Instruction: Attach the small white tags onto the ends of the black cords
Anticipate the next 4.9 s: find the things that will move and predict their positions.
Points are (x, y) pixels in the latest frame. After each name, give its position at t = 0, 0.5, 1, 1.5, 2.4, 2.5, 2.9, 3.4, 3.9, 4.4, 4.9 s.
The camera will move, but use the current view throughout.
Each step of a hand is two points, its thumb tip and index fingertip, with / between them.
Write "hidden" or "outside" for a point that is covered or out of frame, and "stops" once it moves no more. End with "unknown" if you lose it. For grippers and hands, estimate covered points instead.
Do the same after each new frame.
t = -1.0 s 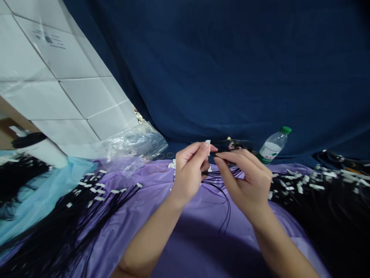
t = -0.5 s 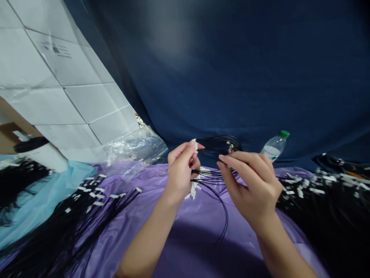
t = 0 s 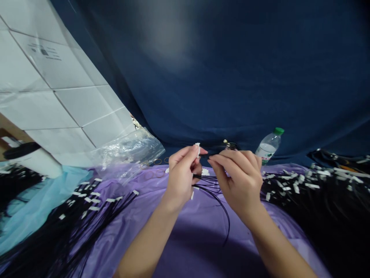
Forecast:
black cord bundle with white end: (212, 182) (205, 156) (206, 154) (209, 158) (218, 162) (218, 163) (219, 164) (221, 168) (222, 169) (221, 181) (217, 175)
small white connector tag: (198, 149) (172, 141) (179, 142) (187, 143) (193, 147) (194, 147) (196, 147) (199, 150) (201, 150) (204, 152) (194, 146)
left hand: (198, 143)/(205, 152) (174, 136)/(181, 142) (181, 137)/(187, 144) (189, 138)/(193, 145) (195, 142)/(200, 149) (196, 144)/(201, 151) (197, 144)/(204, 151) (199, 148)/(207, 151) (200, 151)/(209, 151) (204, 148)/(212, 157) (194, 141)/(200, 148)
right hand: (213, 161)/(211, 160) (208, 180)/(204, 182) (207, 175)/(204, 180) (222, 150)/(216, 150) (221, 159)/(215, 159) (222, 160)/(216, 160) (220, 162)/(215, 165) (224, 160)/(220, 166) (224, 162)/(220, 166) (221, 163)/(219, 163) (225, 164)/(223, 156)

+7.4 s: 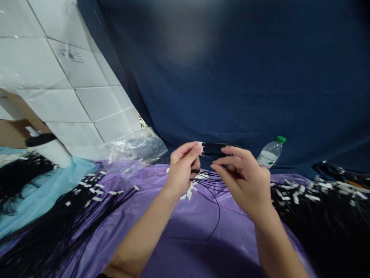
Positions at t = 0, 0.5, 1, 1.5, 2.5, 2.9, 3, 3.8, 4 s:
black cord bundle with white end: (213, 173) (213, 174) (212, 176) (212, 179) (208, 156) (194, 140) (193, 139) (191, 145) (202, 150)
small white connector tag: (200, 148) (202, 148) (203, 150) (205, 151) (189, 142) (171, 138) (171, 138) (173, 137) (185, 140)
left hand: (201, 144)/(201, 146) (203, 146)/(202, 146) (205, 148)/(204, 149) (206, 148)/(205, 150) (190, 138)/(191, 139) (172, 134)/(175, 136) (172, 135)/(174, 136) (174, 133)/(174, 134) (186, 137)/(186, 138)
right hand: (217, 166)/(221, 153) (217, 166)/(225, 158) (216, 163)/(220, 161) (217, 163)/(221, 162) (224, 166)/(223, 163) (201, 181)/(191, 180) (197, 179)/(193, 175) (262, 158)/(268, 154) (218, 165)/(213, 157)

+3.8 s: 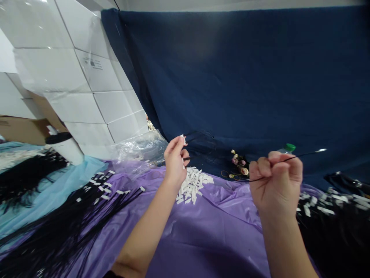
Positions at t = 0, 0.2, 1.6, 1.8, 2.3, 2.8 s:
black cord bundle with white end: (201, 148) (212, 154) (221, 176) (221, 178) (220, 180) (221, 183)
small white connector tag: (183, 140) (195, 144) (209, 150) (212, 151) (212, 152) (217, 156)
left hand: (184, 136)/(184, 137) (196, 141)/(196, 142) (210, 149)/(211, 148) (212, 150)/(213, 149) (215, 152)/(215, 151) (219, 156)/(218, 155)
right hand: (274, 164)/(280, 161) (228, 170)/(224, 162) (225, 169)/(228, 164) (228, 168)/(231, 165) (226, 169)/(227, 165) (224, 170)/(228, 170)

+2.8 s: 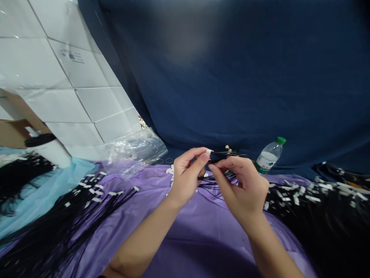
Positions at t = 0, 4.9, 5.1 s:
black cord bundle with white end: (110, 213) (166, 181) (162, 195)
left hand: (210, 152)/(209, 152) (173, 138)/(175, 138) (175, 147)/(179, 144)
right hand: (215, 167)/(219, 167) (203, 181)/(204, 176) (206, 175)/(206, 171)

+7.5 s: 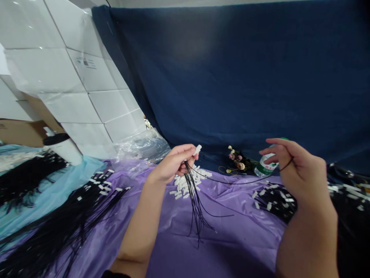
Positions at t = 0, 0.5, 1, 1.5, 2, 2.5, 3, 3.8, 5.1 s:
black cord bundle with white end: (195, 199) (196, 198) (198, 199) (209, 201) (210, 202) (211, 203) (211, 205) (208, 208) (211, 208)
small white connector tag: (198, 149) (198, 147) (199, 147) (210, 151) (211, 152) (213, 155) (217, 157) (215, 163) (216, 161)
left hand: (197, 148)/(195, 159) (197, 147)/(196, 156) (198, 147)/(196, 157) (210, 150)/(208, 161) (211, 151)/(209, 162) (213, 153)/(210, 166) (216, 157)/(212, 169) (218, 165)/(209, 175) (217, 157)/(215, 170)
right hand: (277, 147)/(266, 142) (299, 160)/(293, 138) (296, 151)/(326, 124) (232, 162)/(228, 150) (226, 163)/(227, 153) (227, 166)/(229, 154) (228, 167)/(228, 157) (228, 173)/(225, 168) (227, 160)/(223, 160)

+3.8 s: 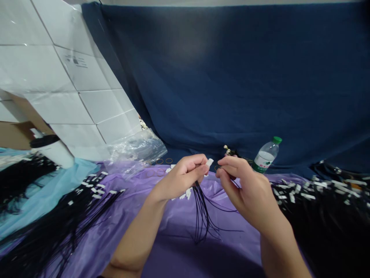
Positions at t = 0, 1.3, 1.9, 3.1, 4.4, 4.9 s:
black cord bundle with white end: (202, 208) (206, 208) (208, 196) (205, 195) (205, 203) (205, 205)
small white connector tag: (209, 163) (211, 161) (191, 146) (194, 147) (205, 156) (206, 157)
left hand: (212, 166)/(203, 176) (211, 157)/(210, 170) (194, 143)/(194, 154) (198, 145)/(198, 157) (207, 153)/(209, 165) (209, 154)/(206, 168)
right hand: (222, 173)/(218, 169) (221, 160)/(218, 160) (209, 177)/(208, 180) (235, 155)/(229, 156) (222, 160)/(219, 163) (222, 160)/(218, 159)

